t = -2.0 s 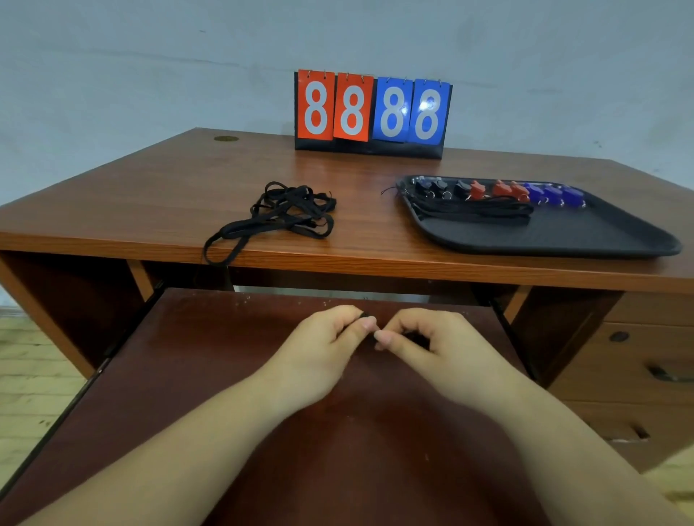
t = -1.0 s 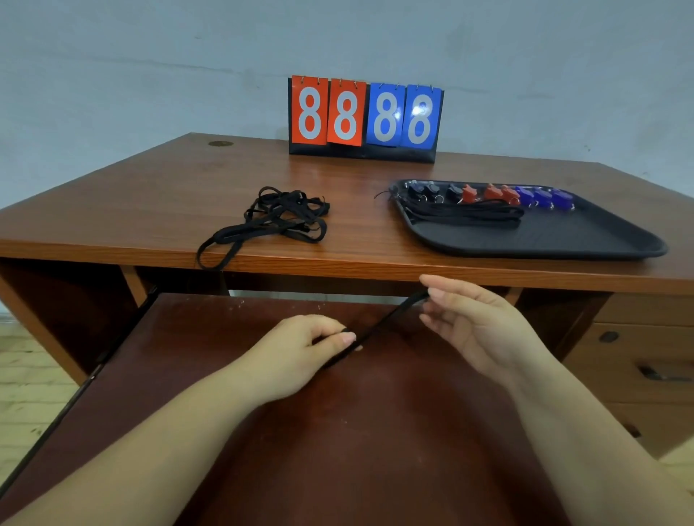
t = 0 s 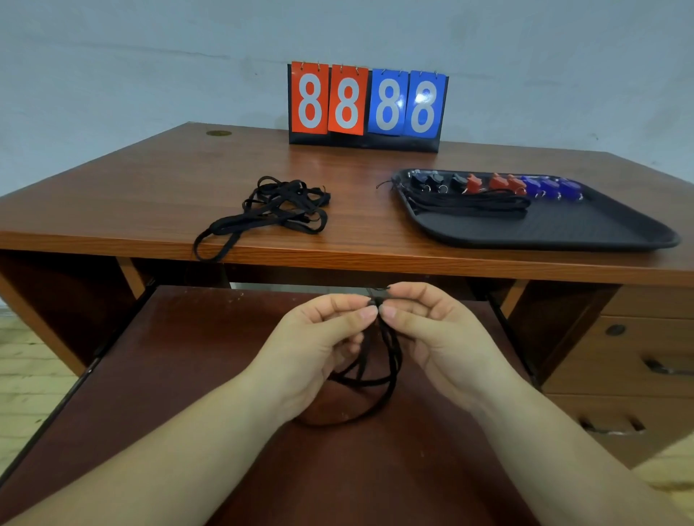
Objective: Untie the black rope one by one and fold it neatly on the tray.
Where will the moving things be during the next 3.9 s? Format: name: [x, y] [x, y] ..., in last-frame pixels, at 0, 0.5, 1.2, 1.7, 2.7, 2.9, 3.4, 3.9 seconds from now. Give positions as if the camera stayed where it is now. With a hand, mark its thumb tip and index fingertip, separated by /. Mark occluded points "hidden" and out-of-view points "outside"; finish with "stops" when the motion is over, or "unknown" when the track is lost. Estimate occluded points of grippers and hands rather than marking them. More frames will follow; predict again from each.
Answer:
black rope: [377, 363] [378, 364] [376, 319] [383, 300] [467, 200] [479, 202] [471, 210] [464, 211]
left hand: [375, 318]/[375, 303] [374, 315]/[387, 300] [339, 282]/[347, 272] [312, 274]/[317, 266] [392, 200]/[396, 194] [413, 195]/[411, 195] [413, 198]/[416, 200] [411, 195]/[392, 182]
right hand: [385, 317]/[380, 292] [388, 307]/[373, 298] [384, 327]/[370, 314] [448, 316]/[432, 312] [544, 192]/[547, 188] [551, 205]/[549, 199] [528, 213]/[530, 208] [527, 211]/[530, 194]

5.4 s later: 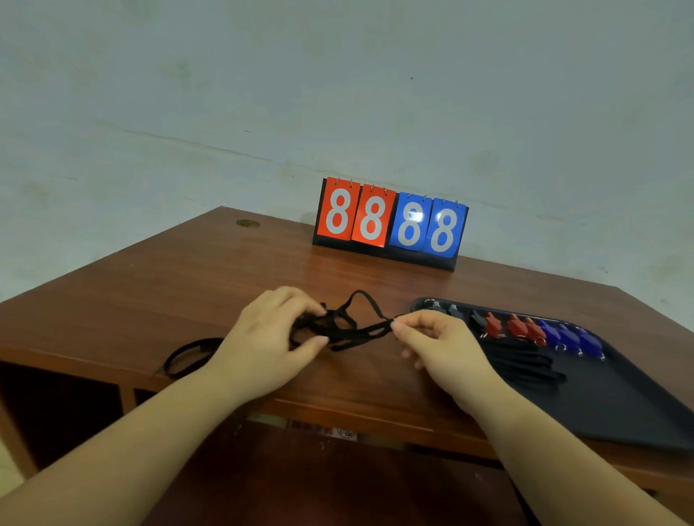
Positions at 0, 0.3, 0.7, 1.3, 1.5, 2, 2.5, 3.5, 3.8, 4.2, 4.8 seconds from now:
black rope: [347, 329] [381, 331] [378, 333] [400, 342] [420, 358] [406, 358] [408, 324] [400, 521] outside outside outside
black rope: [206, 349] [238, 344] [216, 346] stops
left hand: [328, 333]/[328, 307] [394, 338]/[399, 319] [371, 329]/[376, 343] [438, 360]/[432, 300] [423, 360]/[427, 370] [405, 352]/[409, 364] [351, 327]/[350, 346] [392, 502]/outside [368, 501]/[341, 488] [393, 519]/[413, 506] [388, 488]/[385, 484]
right hand: [393, 320]/[388, 325] [410, 321]/[401, 325] [455, 318]/[445, 327] [461, 309]/[448, 312] [474, 322]/[466, 330] [411, 366]/[412, 374] [530, 316]/[519, 347] [412, 476]/outside [423, 459]/[395, 475] [416, 495]/[401, 487] [378, 507]/[361, 506]

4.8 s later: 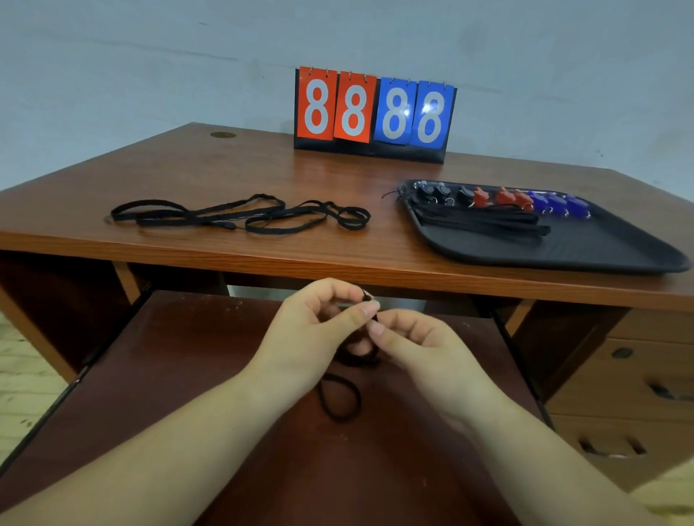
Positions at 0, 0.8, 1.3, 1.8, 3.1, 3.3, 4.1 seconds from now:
black rope: [349, 367] [411, 408] [383, 350] [364, 341] [395, 328] [380, 366] [378, 388]
left hand: [375, 306]/[372, 302] [335, 278]/[352, 284] [305, 291]/[309, 294] [376, 323]/[386, 326] [356, 329]/[358, 338] [369, 318]/[380, 312] [385, 331]/[396, 308]
right hand: [368, 324]/[354, 328] [382, 346]/[368, 363] [432, 359]/[430, 371] [378, 331]/[371, 341] [458, 288]/[435, 270] [435, 292]/[418, 275] [387, 321]/[382, 317]

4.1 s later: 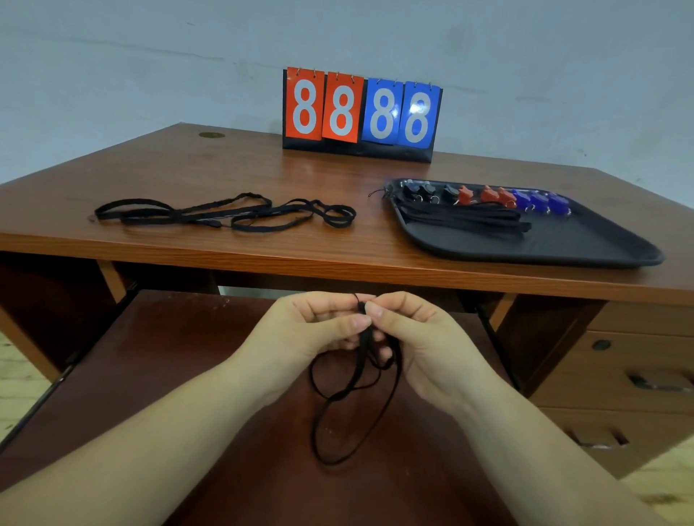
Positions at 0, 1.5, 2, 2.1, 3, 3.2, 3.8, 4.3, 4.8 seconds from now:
black rope: [360, 380] [352, 287] [364, 281] [370, 275] [473, 236] [467, 229] [459, 223] hidden hidden
black rope: [293, 215] [293, 215] [293, 215] [293, 215] [293, 215] [293, 215] [293, 215] [293, 215] [319, 196]
left hand: [366, 323]/[378, 302] [287, 251]/[290, 250] [288, 254]/[291, 253] [289, 252]/[292, 249] [418, 215]/[412, 216] [409, 213]/[404, 214] [401, 200]/[380, 202] [299, 216]/[302, 201] [320, 201]/[323, 197]
right hand: [367, 314]/[364, 310] [412, 311]/[391, 315] [443, 297]/[434, 288] [450, 285]/[444, 278] [531, 244]/[538, 240] [522, 235]/[527, 232] [520, 231]/[525, 213] [372, 220]/[369, 205] [329, 204]/[332, 205]

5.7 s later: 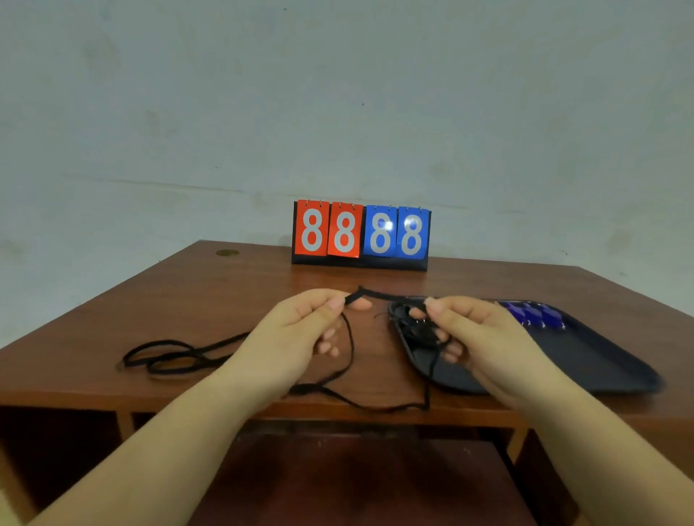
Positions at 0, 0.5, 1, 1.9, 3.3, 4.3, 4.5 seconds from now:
black rope: [358, 352] [376, 524] outside outside [360, 508] [355, 487] [358, 494]
left hand: [337, 293]/[370, 302] [355, 476]/[364, 474] [359, 483]/[358, 466] [321, 430]/[356, 443] [341, 460]/[358, 446] [332, 458]/[350, 454] [345, 478]/[358, 475]
right hand: [426, 302]/[406, 319] [397, 453]/[395, 421] [373, 492]/[367, 504] [363, 500]/[350, 523] [396, 485]/[398, 513] [408, 470]/[398, 457] [407, 458]/[401, 445]

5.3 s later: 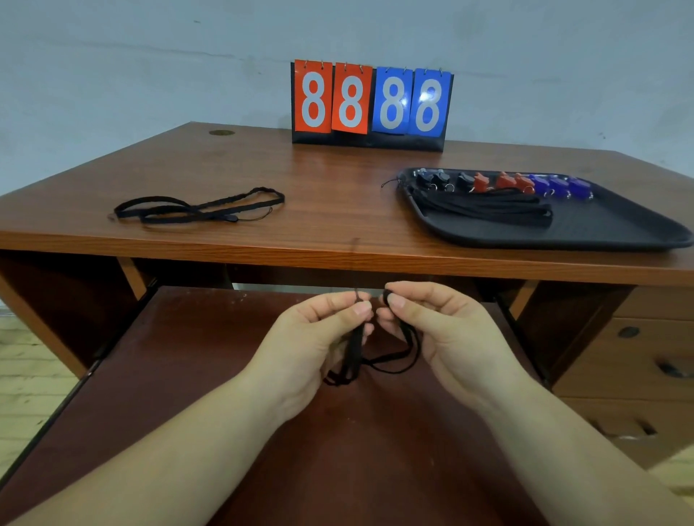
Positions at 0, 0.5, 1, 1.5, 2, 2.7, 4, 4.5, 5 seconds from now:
black rope: [363, 352] [378, 352] [373, 353] [386, 359] [376, 311] [393, 243] [501, 197] [483, 185] [483, 185]
left hand: [366, 311]/[374, 298] [380, 323]/[387, 292] [369, 306]/[377, 301] [366, 301]/[363, 305] [313, 279]/[315, 277] [297, 260]/[295, 255] [425, 200]/[428, 200] [375, 196]/[361, 182] [240, 209]/[232, 192]
right hand: [394, 308]/[384, 291] [384, 317]/[376, 299] [377, 323]/[361, 314] [368, 326]/[360, 311] [420, 326]/[405, 321] [491, 254]/[471, 243] [541, 216]/[545, 214] [497, 195]/[505, 184] [282, 214]/[285, 188]

